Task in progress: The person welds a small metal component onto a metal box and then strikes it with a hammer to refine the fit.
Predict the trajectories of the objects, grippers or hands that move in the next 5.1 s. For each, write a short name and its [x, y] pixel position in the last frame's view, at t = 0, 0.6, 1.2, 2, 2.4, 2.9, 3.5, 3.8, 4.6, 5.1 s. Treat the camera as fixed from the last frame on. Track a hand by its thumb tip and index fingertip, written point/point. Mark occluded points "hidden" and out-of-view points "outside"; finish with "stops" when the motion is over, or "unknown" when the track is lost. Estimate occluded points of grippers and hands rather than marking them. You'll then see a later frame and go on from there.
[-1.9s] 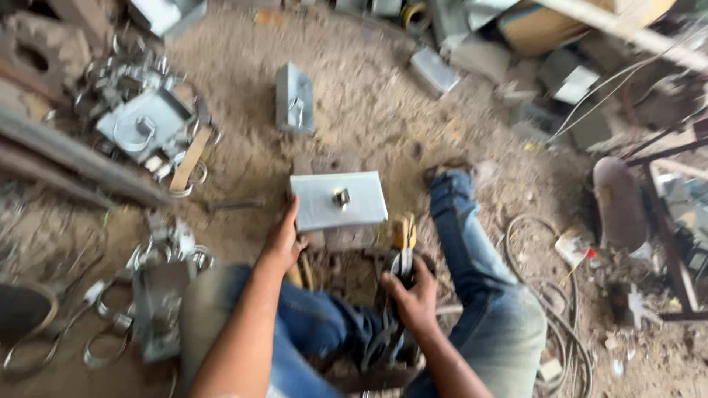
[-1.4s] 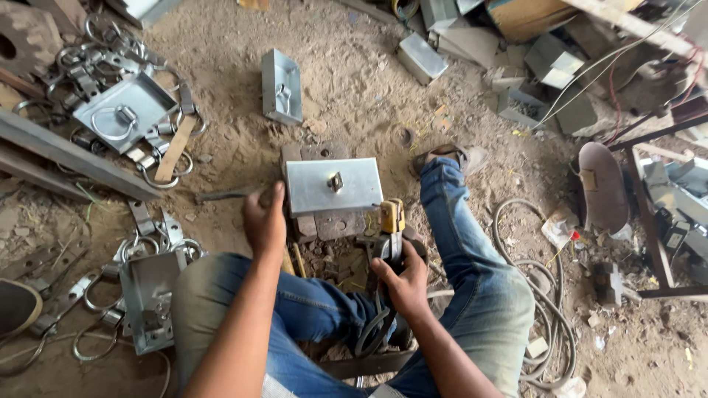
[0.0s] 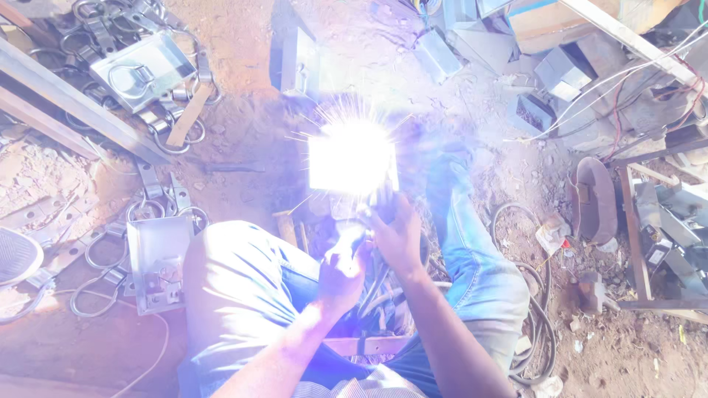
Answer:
galvanized metal box with small bracket: [350, 165] [350, 165] [350, 165] [350, 165] [343, 170] [340, 178] [340, 183] [342, 187] stops
yellow and black welding electrode holder with cable: [383, 197] [382, 191] [387, 198] [393, 207] [396, 210] [397, 210] [377, 212] [371, 212] [376, 215] [370, 214]
left hand: [367, 241]/[360, 231] [369, 244]/[367, 240] [365, 244]/[359, 232] [357, 234]/[353, 235] [310, 159]/[296, 158] [310, 171]/[314, 178] [284, 171]/[313, 182] [287, 174]/[314, 184] [287, 180]/[314, 188] [286, 182]/[312, 192]
right hand: [368, 212]/[378, 207] [363, 211]/[375, 203] [363, 210]/[372, 200] [377, 231]/[384, 218] [381, 234]/[384, 225] [382, 233]/[385, 224] [356, 239]/[382, 212] [350, 237]/[377, 211] [355, 239]/[376, 216] [349, 240]/[376, 212]

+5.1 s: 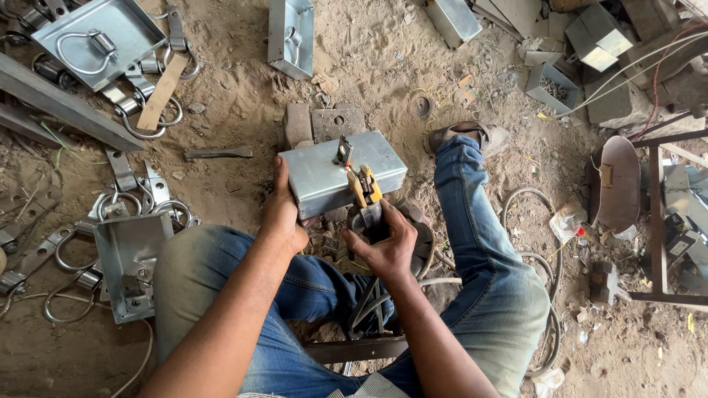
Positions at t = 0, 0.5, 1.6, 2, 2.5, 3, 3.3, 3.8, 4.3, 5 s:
galvanized metal box with small bracket: [341, 174] [339, 175] [338, 176] [332, 135] [343, 151] stops
yellow and black welding electrode holder with cable: [370, 202] [367, 205] [429, 198] [432, 202] [386, 210] [376, 209] stops
left hand: [274, 163]/[305, 172] [276, 163]/[312, 164] [270, 161]/[300, 174] [262, 122]/[291, 149] [280, 142]/[290, 167] [283, 148]/[291, 173] [284, 147]/[291, 173] [282, 145]/[288, 172] [281, 146]/[289, 170] [280, 147]/[290, 176]
right hand: [345, 232]/[376, 200] [343, 231]/[368, 203] [401, 223]/[410, 210] [405, 233]/[413, 208] [362, 242]/[389, 208] [356, 239]/[385, 204] [356, 238]/[385, 203] [358, 241]/[379, 217] [358, 240]/[388, 202] [353, 239]/[384, 202]

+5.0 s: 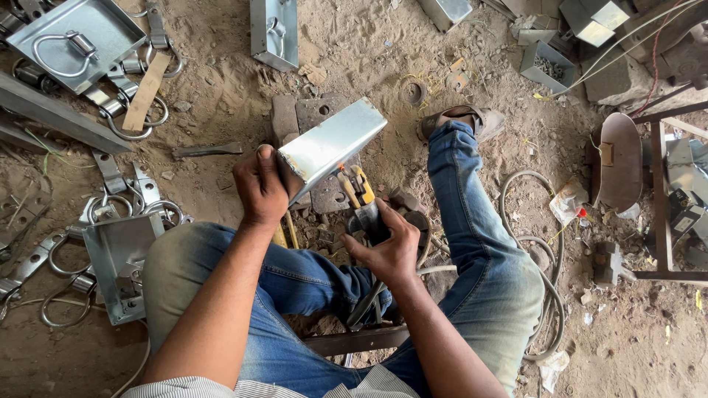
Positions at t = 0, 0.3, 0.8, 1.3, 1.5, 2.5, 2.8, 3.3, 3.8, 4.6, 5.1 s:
right hand: [344, 236]/[375, 198] [348, 231]/[374, 214] [350, 236]/[377, 195] [347, 237]/[374, 191] [347, 237]/[372, 196] [347, 236]/[373, 199] [344, 234]/[372, 202] [344, 232]/[370, 203] [347, 245]/[366, 219] [344, 238]/[371, 199] [343, 238]/[367, 200]

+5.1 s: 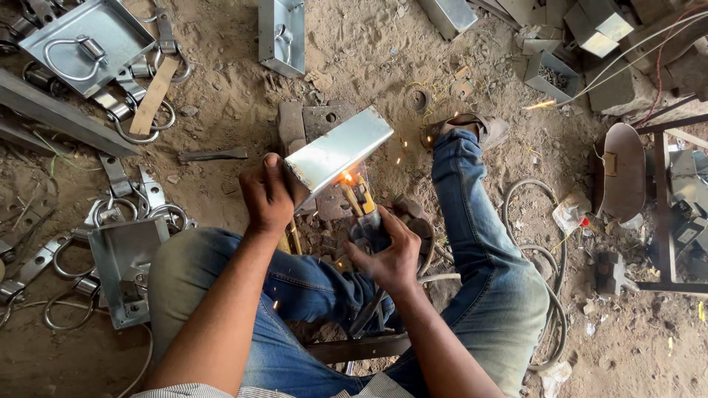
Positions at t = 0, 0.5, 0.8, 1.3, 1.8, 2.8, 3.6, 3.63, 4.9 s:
yellow and black welding electrode holder with cable: [365, 211] [366, 211] [376, 211] [367, 213] [367, 212] [369, 208] [367, 211] [367, 211] [445, 207]
right hand: [348, 240]/[372, 202] [349, 240]/[374, 203] [354, 240]/[382, 202] [352, 243]/[376, 203] [349, 242]/[378, 202] [355, 244]/[368, 219] [353, 245]/[387, 192] [354, 245]/[387, 192] [414, 239]/[436, 206]

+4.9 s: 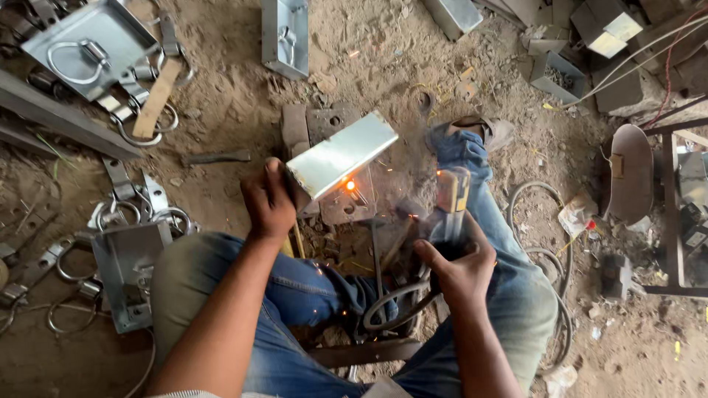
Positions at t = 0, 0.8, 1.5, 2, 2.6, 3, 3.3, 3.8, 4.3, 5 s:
yellow and black welding electrode holder with cable: [448, 210] [391, 199] [380, 186] [380, 186] [380, 186] [380, 186] [380, 186] [380, 186] [387, 186] [422, 103]
left hand: [272, 159]/[281, 183] [354, 97]/[315, 134] [357, 92]/[318, 120] [354, 95]/[318, 121] [331, 77]/[310, 64] [299, 227]/[305, 249] [365, 278]/[354, 268] [343, 286]/[339, 253] [358, 276]/[344, 265] [322, 250]/[318, 242]
right hand: [417, 241]/[439, 209] [384, 214]/[396, 205] [383, 227]/[382, 220] [351, 252]/[358, 237] [412, 215]/[417, 203] [442, 252]/[436, 239] [428, 255]/[424, 247] [339, 244]/[348, 213] [408, 202]/[404, 195] [458, 111]/[470, 87]

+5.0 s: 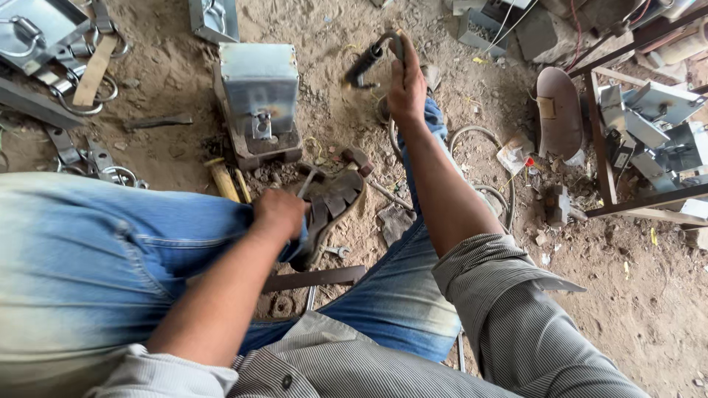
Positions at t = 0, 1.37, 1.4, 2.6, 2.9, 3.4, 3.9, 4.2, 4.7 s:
galvanized metal box with small bracket: [259, 88] [259, 88] [259, 88] [259, 88] [275, 110] [274, 104] [276, 109] [280, 108] [282, 111]
yellow and black welding electrode holder with cable: [365, 64] [347, 90] stops
ball-peen hammer with metal handle: hidden [479, 352] [479, 352] [540, 296] [443, 189] [359, 141] [359, 131] [377, 106] [359, 121]
left hand: [295, 217]/[290, 211] [275, 203]/[250, 206] [273, 203]/[248, 205] [249, 133]/[206, 80] [273, 134]/[248, 96] [267, 135]/[251, 98] [264, 140]/[246, 100] [251, 142]/[245, 101] [258, 148]/[245, 108]
right hand: [398, 64]/[405, 39] [503, 312]/[499, 309] [495, 315]/[491, 312] [538, 311]/[522, 310] [449, 209]/[438, 210] [383, 156]/[376, 172] [370, 150]/[366, 174] [390, 134]/[381, 160] [371, 143]/[376, 171]

